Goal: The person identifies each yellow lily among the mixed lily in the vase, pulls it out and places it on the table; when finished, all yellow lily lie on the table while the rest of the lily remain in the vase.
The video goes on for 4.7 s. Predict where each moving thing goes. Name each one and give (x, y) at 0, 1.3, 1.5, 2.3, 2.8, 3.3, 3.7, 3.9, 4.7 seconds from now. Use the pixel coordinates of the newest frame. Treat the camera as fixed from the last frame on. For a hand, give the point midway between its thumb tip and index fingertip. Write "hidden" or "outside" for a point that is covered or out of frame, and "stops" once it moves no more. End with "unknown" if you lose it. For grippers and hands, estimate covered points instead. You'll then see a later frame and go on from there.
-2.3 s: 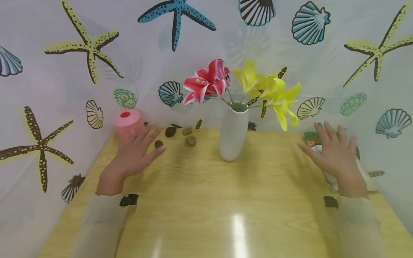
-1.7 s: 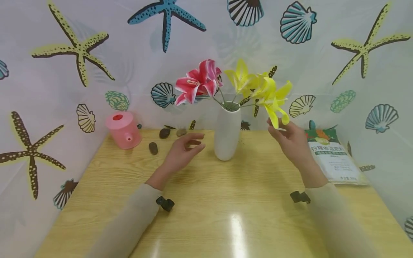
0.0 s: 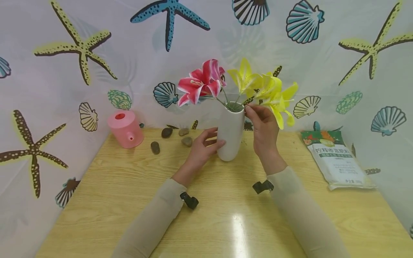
yellow lily: (281, 102) (312, 112) (303, 115) (258, 130) (256, 132) stops
right hand: (241, 109) (271, 125) (266, 130) (250, 148) (249, 150) (250, 150) (248, 128) (244, 117) (238, 104)

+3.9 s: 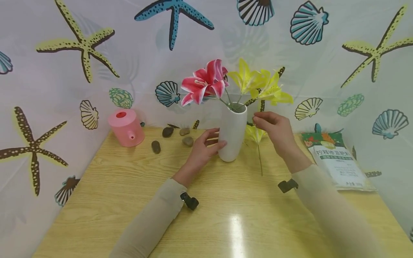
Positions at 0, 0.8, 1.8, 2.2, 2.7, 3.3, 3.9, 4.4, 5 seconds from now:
yellow lily: (271, 90) (271, 90) (293, 70) (306, 73) (290, 109) (288, 131) (280, 137) (278, 137) (276, 138)
right hand: (246, 118) (241, 105) (258, 91) (275, 99) (276, 128) (277, 145) (273, 150) (271, 150) (268, 132)

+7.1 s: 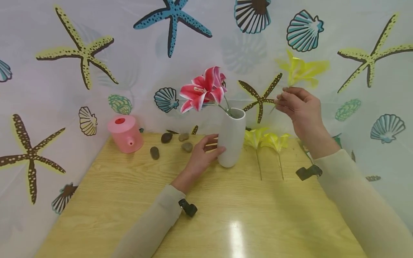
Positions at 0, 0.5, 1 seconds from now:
yellow lily: (299, 71) (312, 110) (309, 138)
right hand: (272, 95) (292, 130) (297, 151)

